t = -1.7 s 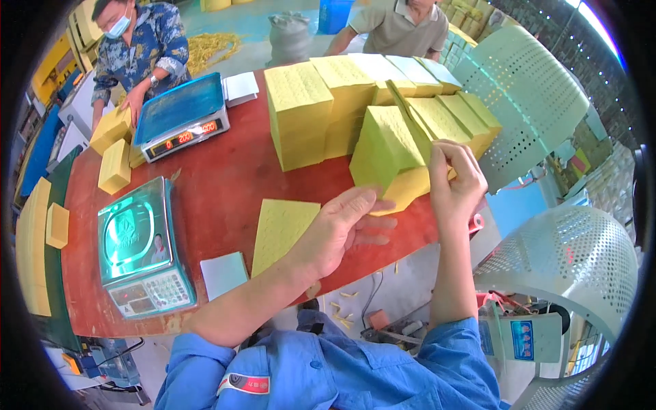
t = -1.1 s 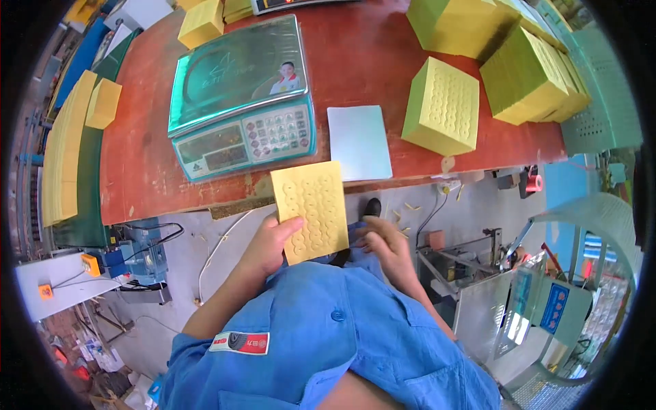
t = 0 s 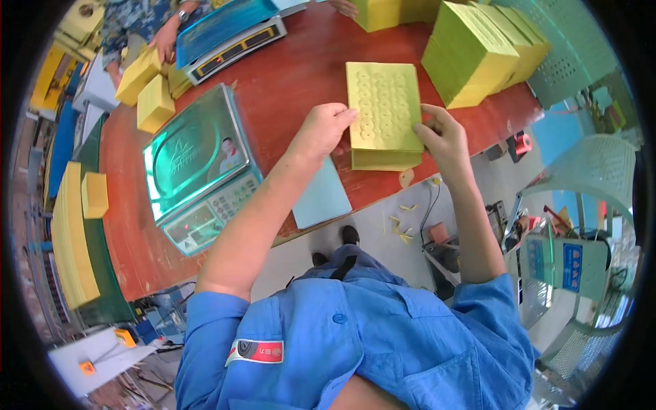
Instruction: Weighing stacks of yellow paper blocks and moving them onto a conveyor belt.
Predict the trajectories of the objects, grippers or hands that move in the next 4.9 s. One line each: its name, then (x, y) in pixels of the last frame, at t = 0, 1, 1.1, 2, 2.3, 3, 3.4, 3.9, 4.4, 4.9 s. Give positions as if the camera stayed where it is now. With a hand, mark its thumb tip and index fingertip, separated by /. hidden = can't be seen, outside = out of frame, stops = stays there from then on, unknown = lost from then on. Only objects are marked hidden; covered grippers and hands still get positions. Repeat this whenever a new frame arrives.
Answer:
thin bundle of embossed yellow paper: (383, 106) (386, 119) (386, 119) hidden hidden hidden hidden hidden hidden hidden
stack of embossed yellow paper: (385, 138) (385, 138) (385, 138) (386, 119) (384, 120) (347, 109) stops
left hand: (357, 116)/(357, 127) (348, 119)/(344, 127) (348, 117)/(344, 122) (350, 105)/(345, 92) (355, 121)/(355, 116) (315, 158)/(307, 144) (267, 255)/(277, 258) (231, 263)/(239, 260) (233, 268)/(237, 265) (230, 235)/(231, 237)
right hand: (419, 128)/(419, 114) (429, 126)/(425, 116) (432, 123)/(427, 115) (425, 114)/(421, 102) (406, 117)/(398, 107) (417, 129)/(410, 122) (434, 131)/(426, 126) (340, 214)/(330, 209) (378, 202)/(373, 194) (448, 105)/(461, 105)

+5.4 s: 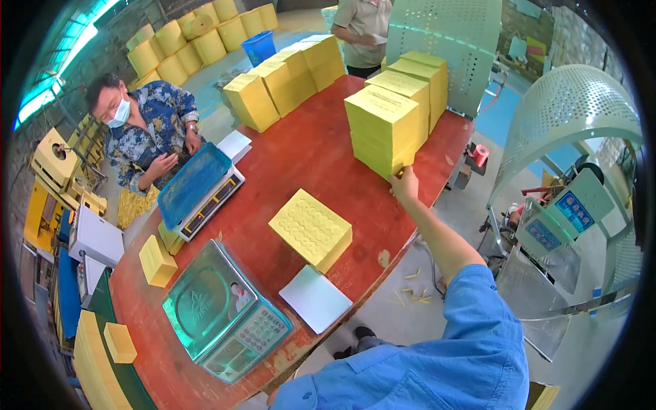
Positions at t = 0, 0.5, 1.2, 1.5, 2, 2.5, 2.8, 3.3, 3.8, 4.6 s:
small bundle of yellow paper sheets: hidden hidden (217, 300) (217, 300) (274, 265) (284, 281) (387, 221) (387, 208) (388, 199) (301, 228)
left hand: (267, 359)/(268, 362) (302, 395)/(304, 398) outside outside (242, 256)/(240, 240) (260, 269)/(265, 258) (352, 236)/(353, 219) (370, 218)/(366, 205) (371, 226)/(369, 220) (287, 250)/(287, 250)
right hand: (390, 176)/(400, 173) (398, 178)/(398, 172) (222, 336)/(213, 333) (249, 372)/(244, 369) (295, 289)/(303, 274) (301, 287)/(293, 274) (397, 227)/(386, 215) (397, 216)/(389, 203) (401, 212)/(392, 198) (321, 216)/(317, 206)

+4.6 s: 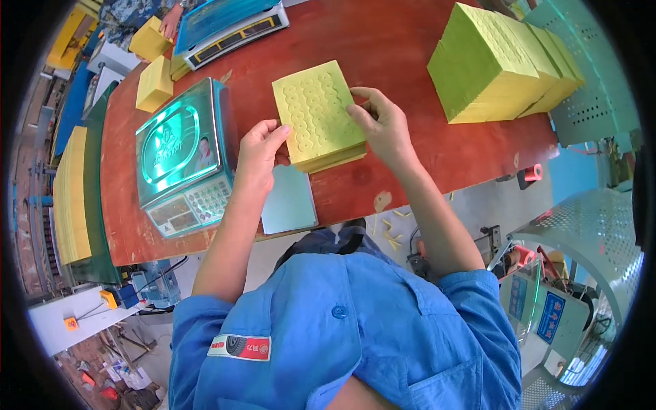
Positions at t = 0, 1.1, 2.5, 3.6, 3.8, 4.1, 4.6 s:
stack of embossed yellow paper: (321, 125) (326, 119) (292, 103) (288, 108) stops
left hand: (287, 126)/(289, 125) (334, 96)/(318, 71) (336, 138)/(334, 97) (139, 321)/(133, 318) (121, 306)/(112, 305) (121, 304)/(112, 300) (122, 305)/(114, 299)
right hand: (350, 110)/(354, 96) (350, 127)/(355, 108) (345, 134)/(341, 110) (166, 273)/(161, 274) (153, 249)/(146, 247) (147, 241)/(140, 239) (156, 233)/(149, 224)

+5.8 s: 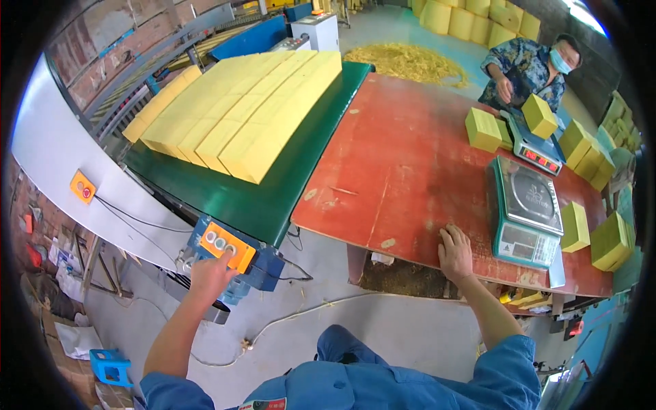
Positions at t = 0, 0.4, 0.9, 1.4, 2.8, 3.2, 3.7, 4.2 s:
right hand: (443, 247)/(445, 232) (444, 252)/(446, 237) (443, 246)/(445, 231) (440, 248)/(443, 234) (447, 248)/(449, 234) (445, 248)/(448, 232) (443, 248)/(446, 234) (456, 241)/(456, 235)

